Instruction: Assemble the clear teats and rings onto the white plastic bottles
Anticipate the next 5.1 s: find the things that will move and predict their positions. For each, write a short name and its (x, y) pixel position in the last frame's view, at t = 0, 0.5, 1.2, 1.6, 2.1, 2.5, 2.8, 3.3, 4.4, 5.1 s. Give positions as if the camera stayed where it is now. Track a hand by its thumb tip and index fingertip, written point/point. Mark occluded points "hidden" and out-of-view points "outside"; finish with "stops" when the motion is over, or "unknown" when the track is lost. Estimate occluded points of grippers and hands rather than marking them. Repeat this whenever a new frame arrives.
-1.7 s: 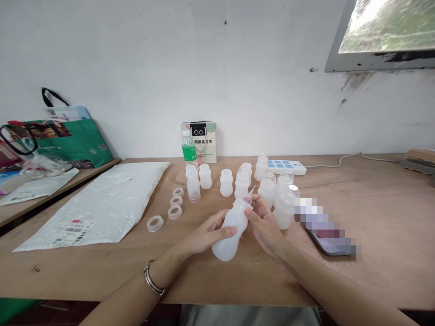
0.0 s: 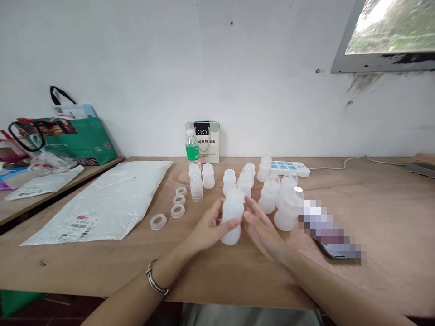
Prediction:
white plastic bottle: (232, 222) (244, 232) (248, 239) (251, 240) (245, 236) (213, 185) (213, 188) (217, 185) stops
clear teat with ring: (238, 194) (246, 201) (237, 206) (240, 207) (239, 204) (207, 171) (209, 173) (214, 174) stops
clear dome cap: (196, 178) (196, 177) (217, 182) (235, 199) (238, 198) (206, 167) (208, 169) (214, 170) stops
translucent screw ring: (178, 211) (178, 211) (178, 211) (178, 211) (178, 211) (178, 211) (178, 211) hidden (236, 197) (240, 203)
clear silicone teat: hidden (221, 230) (221, 230) (221, 230) (221, 230) (221, 230) (221, 230) (221, 230) (248, 203) (241, 206)
left hand: (239, 218)/(235, 203) (202, 177)/(193, 170) (218, 180)/(218, 174) (235, 202)/(237, 190) (242, 222)/(239, 188) (211, 182)/(204, 162) (214, 185)/(208, 168) (211, 182)/(194, 169) (235, 206)/(236, 188) (234, 211)/(236, 201)
right hand: (246, 211)/(240, 197) (243, 208)/(240, 204) (234, 222)/(240, 211) (233, 223)/(241, 206) (228, 235)/(242, 201) (242, 216)/(251, 199) (242, 216)/(248, 201) (241, 215)/(245, 205) (238, 207)/(244, 201) (239, 208)/(247, 201)

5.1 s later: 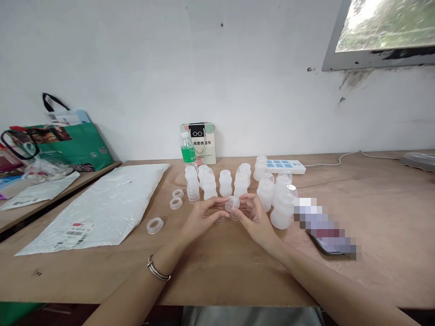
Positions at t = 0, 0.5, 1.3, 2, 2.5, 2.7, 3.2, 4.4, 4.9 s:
white plastic bottle: (226, 183) (226, 183) (226, 183) (226, 183) (226, 183) (224, 186) (225, 162) (218, 233) (220, 230)
translucent screw ring: (232, 205) (235, 209) (230, 213) (231, 212) (231, 217) (232, 216) (234, 213) (230, 209) (230, 208)
clear silicone teat: (235, 207) (229, 209) (224, 212) (225, 213) (226, 215) (231, 210) (234, 207) (234, 204) (236, 203)
left hand: (228, 212)/(231, 202) (226, 209)/(228, 211) (221, 210)/(220, 214) (221, 216)/(217, 219) (218, 193)/(218, 196) (229, 177)/(228, 173) (229, 168)/(226, 156) (234, 220)/(224, 203) (238, 226)/(223, 202)
right hand: (233, 209)/(241, 201) (228, 219)/(230, 198) (228, 223)/(227, 206) (227, 223)/(228, 204) (227, 225)/(232, 212) (231, 219)/(236, 210) (236, 213)/(236, 210) (235, 212)/(235, 206) (234, 212)/(239, 203)

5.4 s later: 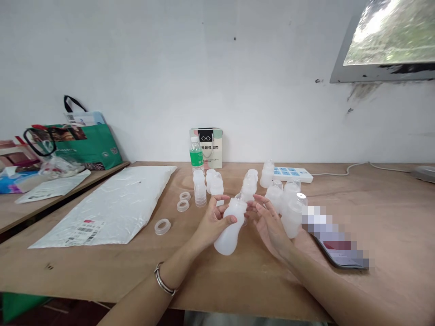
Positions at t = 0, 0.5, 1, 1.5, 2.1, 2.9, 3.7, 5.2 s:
white plastic bottle: (230, 230) (234, 235) (235, 237) (238, 233) (235, 236) (238, 227) (252, 241) (258, 250)
translucent screw ring: (239, 204) (244, 207) (249, 208) (251, 206) (252, 207) (247, 207) (249, 211) (245, 220)
clear silicone teat: (241, 197) (246, 202) (252, 202) (254, 200) (256, 202) hidden (248, 205) hidden
translucent screw ring: (162, 226) (162, 226) (162, 226) (162, 226) (162, 226) (162, 226) (165, 223) (246, 216)
left hand: (239, 217)/(229, 201) (247, 228)/(238, 212) (234, 208)/(253, 224) (247, 222)/(236, 210) (241, 217)/(242, 216) (250, 226)/(232, 206) (181, 212)/(176, 204) (251, 225)/(247, 206)
right hand: (257, 204)/(253, 197) (251, 209)/(244, 202) (256, 212)/(244, 202) (253, 210)/(247, 202) (253, 216)/(245, 205) (248, 214)/(254, 199) (254, 205)/(247, 212) (234, 239)/(246, 202)

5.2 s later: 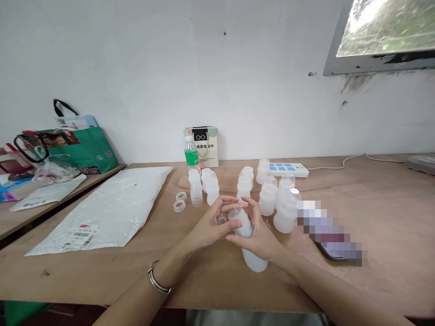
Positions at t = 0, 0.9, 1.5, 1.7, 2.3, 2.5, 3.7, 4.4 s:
white plastic bottle: (252, 247) (261, 230) (253, 241) (252, 245) (256, 246) (256, 248) (232, 184) (229, 182)
translucent screw ring: (239, 218) (260, 198) (245, 207) (240, 212) (242, 217) (243, 219) (230, 172) (228, 172)
clear silicone teat: hidden (260, 192) (244, 202) (239, 207) (238, 212) (240, 213) hidden hidden
translucent screw ring: (235, 216) (175, 217) stops
clear dome cap: (196, 184) (196, 184) (194, 180) (186, 176) (239, 213) (241, 214) (229, 168) (228, 168)
left hand: (244, 223)/(240, 205) (182, 218)/(179, 209) (194, 182)/(189, 180) (194, 177)/(190, 171) (255, 246)/(242, 199) (258, 246)/(244, 202) (232, 180)/(232, 165) (203, 173)/(201, 166)
right hand: (228, 238)/(240, 200) (258, 196)/(252, 200) (247, 203)/(239, 210) (247, 205)/(235, 216) (253, 206)/(237, 214) (251, 206)/(240, 214) (271, 205)/(265, 203) (266, 207)/(259, 207)

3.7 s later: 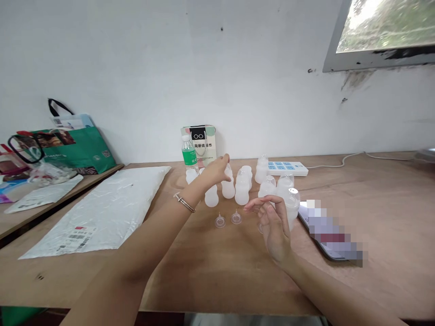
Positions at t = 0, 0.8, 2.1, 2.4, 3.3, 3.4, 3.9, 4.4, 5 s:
translucent screw ring: (170, 222) (170, 222) (170, 219) (175, 203) (223, 190) (225, 190) (232, 196) (228, 198) (228, 202)
wide-neck white plastic bottle: (191, 175) (193, 175) (230, 241) stops
clear silicone teat: (237, 218) (237, 218) (237, 218) (236, 217) (234, 190) (233, 190) (228, 196) (223, 196) (222, 200)
left hand: (230, 180)/(229, 164) (201, 173)/(199, 166) (172, 219)/(173, 217) (182, 208)/(180, 197) (228, 198)/(225, 182) (229, 198)/(225, 184) (228, 202)/(231, 191) (224, 197)/(224, 197) (223, 200)/(220, 202)
right hand: (269, 206)/(263, 204) (263, 208)/(256, 208) (246, 220)/(243, 214) (246, 220)/(235, 216) (233, 193)/(230, 188) (233, 194)/(230, 186) (236, 199)/(244, 188) (233, 198)/(231, 189) (224, 211)/(224, 196)

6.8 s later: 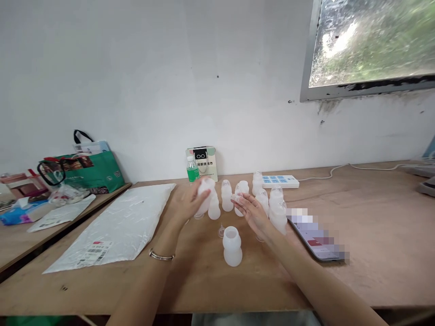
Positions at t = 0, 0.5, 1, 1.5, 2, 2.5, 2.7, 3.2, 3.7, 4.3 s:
translucent screw ring: (237, 199) (225, 200) (224, 203) (225, 204) (223, 206) (224, 209) (225, 209) (223, 208) (220, 215) (223, 212)
white plastic bottle: (205, 195) (211, 218) (212, 222) (212, 221) (210, 222) (212, 224) (212, 224) (210, 217) (206, 225) (214, 217)
clear silicone teat: (235, 197) (227, 196) (227, 201) (228, 201) (226, 203) (227, 204) (228, 204) (227, 207) (224, 213) (227, 209)
left hand: (208, 188)/(207, 179) (220, 204)/(217, 204) (220, 205)/(223, 206) (223, 211)/(217, 209) (221, 207)/(221, 205) (225, 210)/(228, 206) (225, 210)/(228, 204) (226, 219)/(219, 204) (221, 230)/(220, 208) (228, 226)/(219, 208)
right hand: (240, 198)/(240, 197) (226, 204)/(224, 195) (227, 210)/(221, 199) (225, 209)/(224, 197) (225, 212)/(221, 201) (229, 202)/(229, 204) (230, 201)/(230, 204) (224, 212)/(228, 205) (223, 220)/(218, 208) (224, 211)/(225, 199)

